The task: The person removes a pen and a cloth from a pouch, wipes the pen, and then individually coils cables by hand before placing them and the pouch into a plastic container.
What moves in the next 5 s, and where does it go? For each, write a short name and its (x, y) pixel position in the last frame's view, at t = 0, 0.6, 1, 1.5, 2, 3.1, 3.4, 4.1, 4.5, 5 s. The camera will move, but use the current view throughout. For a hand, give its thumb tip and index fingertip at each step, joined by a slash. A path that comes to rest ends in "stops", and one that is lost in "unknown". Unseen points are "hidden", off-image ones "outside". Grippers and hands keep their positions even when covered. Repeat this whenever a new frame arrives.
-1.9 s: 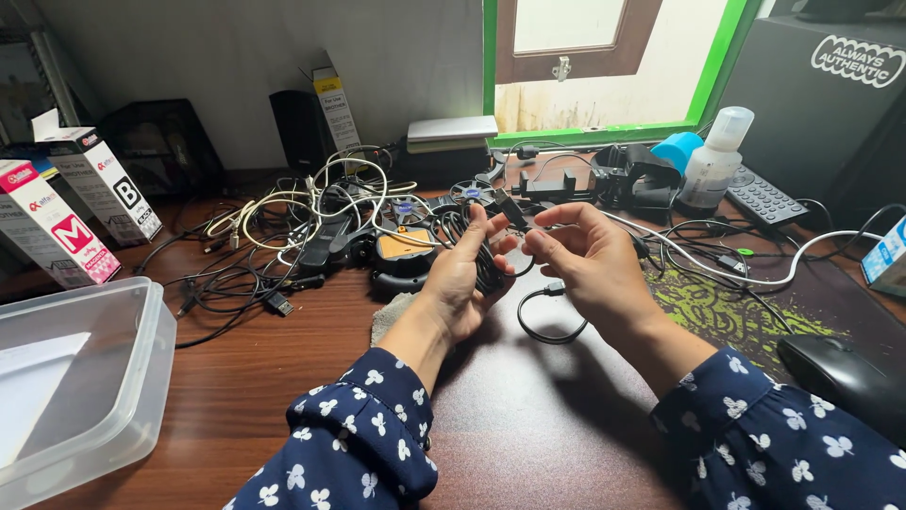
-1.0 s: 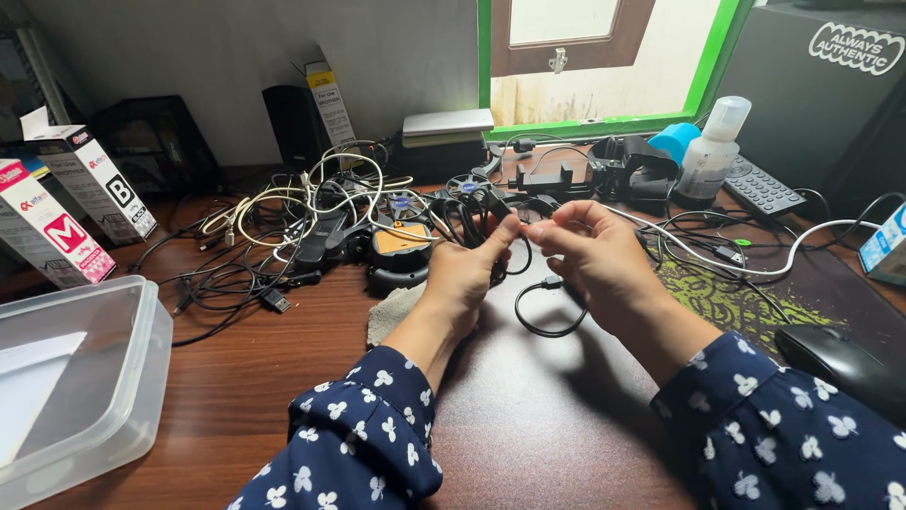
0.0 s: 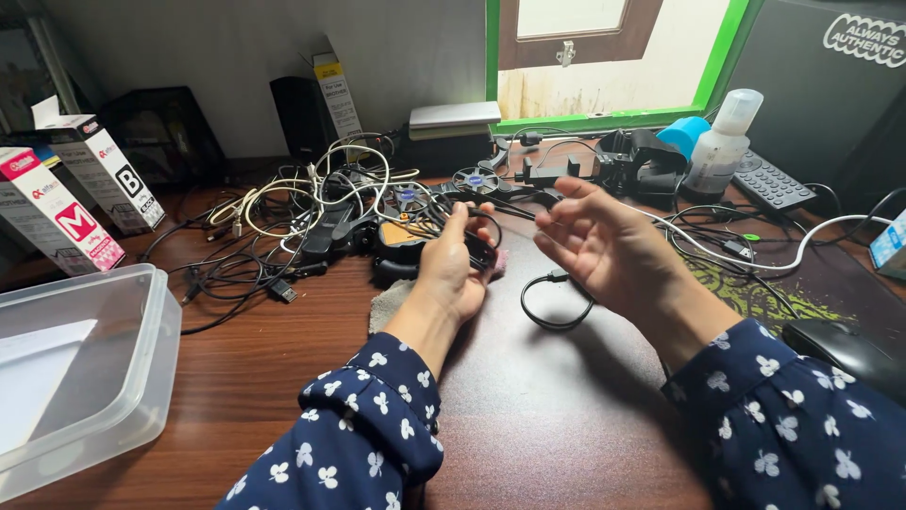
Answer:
black cable: (464, 237) (479, 221) (470, 241) (473, 229) (478, 224) (538, 248) (531, 238) (555, 215) (527, 218) (525, 253)
left hand: (459, 207)/(473, 209) (484, 202)/(496, 214) (483, 212)/(495, 206) (431, 182)/(487, 201) (499, 203)/(508, 223) (483, 186)/(566, 248) (471, 184)/(535, 252) (527, 222)/(530, 209) (509, 217)/(510, 209) (527, 233)/(530, 220)
right hand: (570, 208)/(561, 188) (532, 237)/(524, 211) (515, 264)/(504, 243) (505, 257)/(498, 236) (529, 236)/(535, 227) (535, 252)/(532, 223) (544, 256)/(521, 232) (547, 222)/(549, 212) (542, 222)/(552, 216) (535, 235)/(536, 226)

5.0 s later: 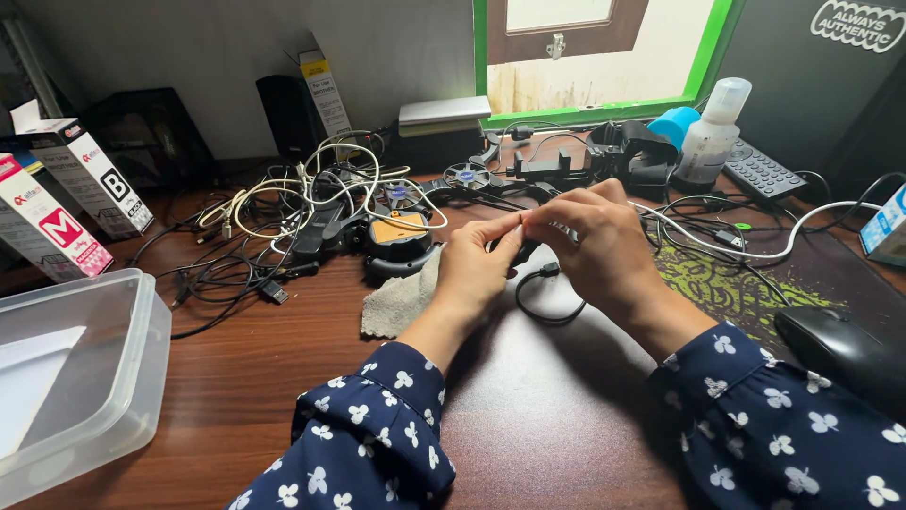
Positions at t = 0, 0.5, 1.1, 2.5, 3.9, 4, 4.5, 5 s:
black cable: (521, 248) (519, 243) (530, 243) (528, 238) (517, 211) (521, 214) (528, 228) (532, 230)
left hand: (523, 228)/(526, 215) (530, 234)/(529, 222) (538, 241)/(539, 220) (538, 240)/(537, 217) (524, 222)/(514, 191) (529, 222)/(521, 191) (526, 222)/(524, 200) (525, 222)/(533, 213)
right hand: (530, 229)/(531, 221) (534, 234)/(534, 212) (546, 227)/(548, 222) (552, 230)/(552, 226) (536, 241)/(537, 205) (534, 237)/(538, 201) (547, 219)/(548, 215) (549, 221)/(544, 219)

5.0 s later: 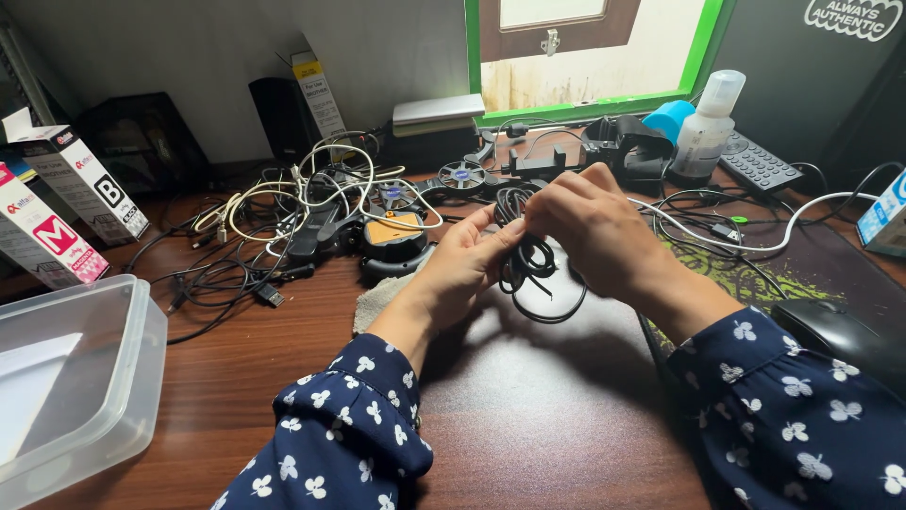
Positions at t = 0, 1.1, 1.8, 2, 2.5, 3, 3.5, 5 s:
black cable: (522, 231) (537, 204) (541, 202) (544, 176) (513, 223) (502, 234) (511, 213) (497, 207)
left hand: (515, 224)/(523, 214) (519, 208)/(521, 213) (498, 215)/(515, 165) (477, 193)/(539, 195) (497, 219)/(535, 230) (507, 240)/(506, 210) (515, 239)/(488, 174) (514, 225)/(492, 179)
right hand: (538, 222)/(534, 220) (556, 195)/(556, 189) (560, 192)/(552, 203) (567, 182)/(569, 180) (536, 209)/(538, 209) (527, 218)/(522, 233) (529, 219)/(528, 225) (528, 222)/(524, 211)

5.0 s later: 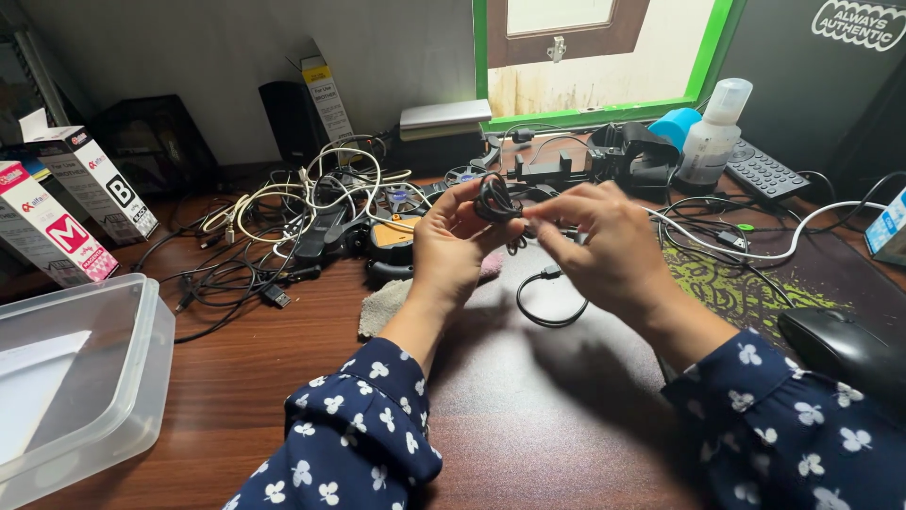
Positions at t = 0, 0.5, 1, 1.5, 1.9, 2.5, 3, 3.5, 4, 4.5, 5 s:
black cable: (503, 210) (517, 215) (511, 232) (517, 269) (516, 263) (666, 207) outside outside (768, 317) (736, 289) (743, 258)
clear plastic container: (72, 380) (72, 380) (72, 380) (72, 380) outside (606, 414) outside outside outside outside outside
left hand: (519, 227)/(498, 181) (514, 235)/(502, 187) (515, 247)/(506, 208) outside outside (391, 350)/(421, 380) (758, 424)/(736, 437) (811, 367)/(787, 401) (797, 363)/(766, 392) (791, 359)/(765, 388) (794, 354)/(768, 386)
right hand: (533, 224)/(529, 213) (536, 221)/(533, 210) (524, 226)/(499, 227) (518, 246)/(500, 262) (524, 242)/(508, 259) (699, 267)/(663, 273) outside outside (720, 296)/(726, 292) (727, 299)/(720, 272) (754, 275)/(726, 248)

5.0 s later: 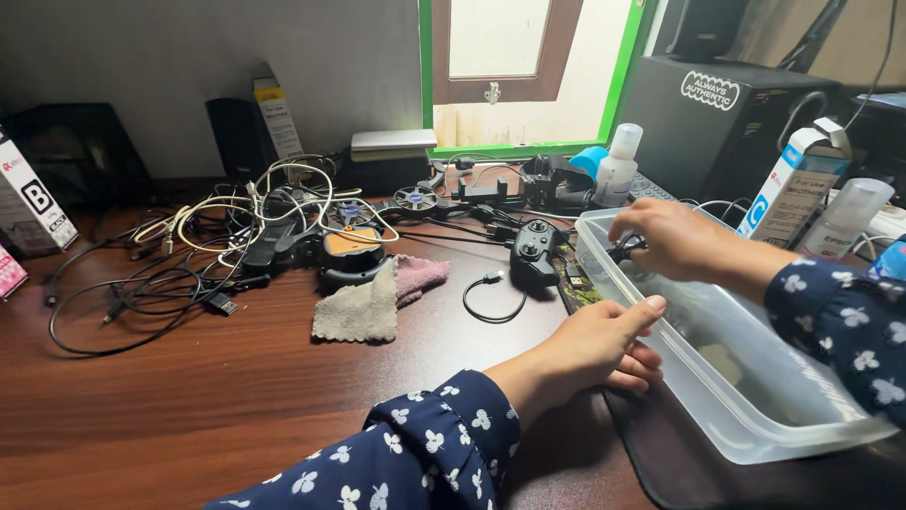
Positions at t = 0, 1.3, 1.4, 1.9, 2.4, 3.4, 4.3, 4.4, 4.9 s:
clear plastic container: (725, 333) (662, 302) stops
white USB cable: (303, 203) (303, 203) (303, 203) (282, 199) (332, 145) (395, 322) (373, 312) (376, 295) (372, 304)
left hand: (655, 302)/(645, 335) (400, 237)/(403, 244) (399, 236)/(403, 243) (307, 229)/(298, 219) (313, 247)/(277, 218) (358, 217)/(344, 205) (310, 205)/(242, 155) (345, 207)/(324, 184) (221, 202)/(260, 207)
right hand: (632, 257)/(613, 237) (507, 196)/(499, 183) (500, 193)/(494, 182) (344, 209)/(344, 196) (370, 82)/(356, 67) (354, 160)/(371, 178) (387, 165)/(384, 168) (412, 176)/(412, 176) (361, 262)/(343, 245)

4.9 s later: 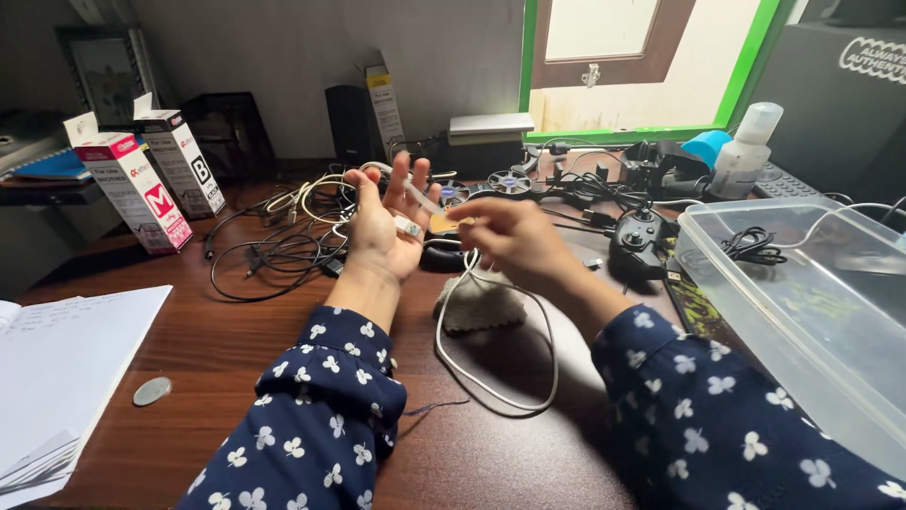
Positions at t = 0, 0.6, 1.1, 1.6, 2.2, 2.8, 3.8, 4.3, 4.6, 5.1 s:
white USB cable: (467, 276) (459, 271) (481, 269) (438, 267) (380, 250) (487, 224) (425, 233) (410, 219) (470, 224) (488, 227)
left hand: (351, 172)/(382, 178) (476, 212)/(486, 220) (505, 230)/(505, 226) (434, 184)/(451, 198) (335, 168)/(361, 183) (499, 209)/(519, 224) (422, 179)/(443, 205) (399, 162)/(417, 206) (499, 230)/(501, 233) (513, 218)/(518, 233)
right hand: (466, 233)/(449, 216) (479, 208)/(489, 208) (495, 197)/(495, 189) (493, 193)/(481, 199) (417, 313)/(405, 298) (504, 186)/(508, 184) (449, 253)/(452, 227) (456, 232)/(460, 209) (478, 206)/(493, 201) (519, 171)/(529, 156)

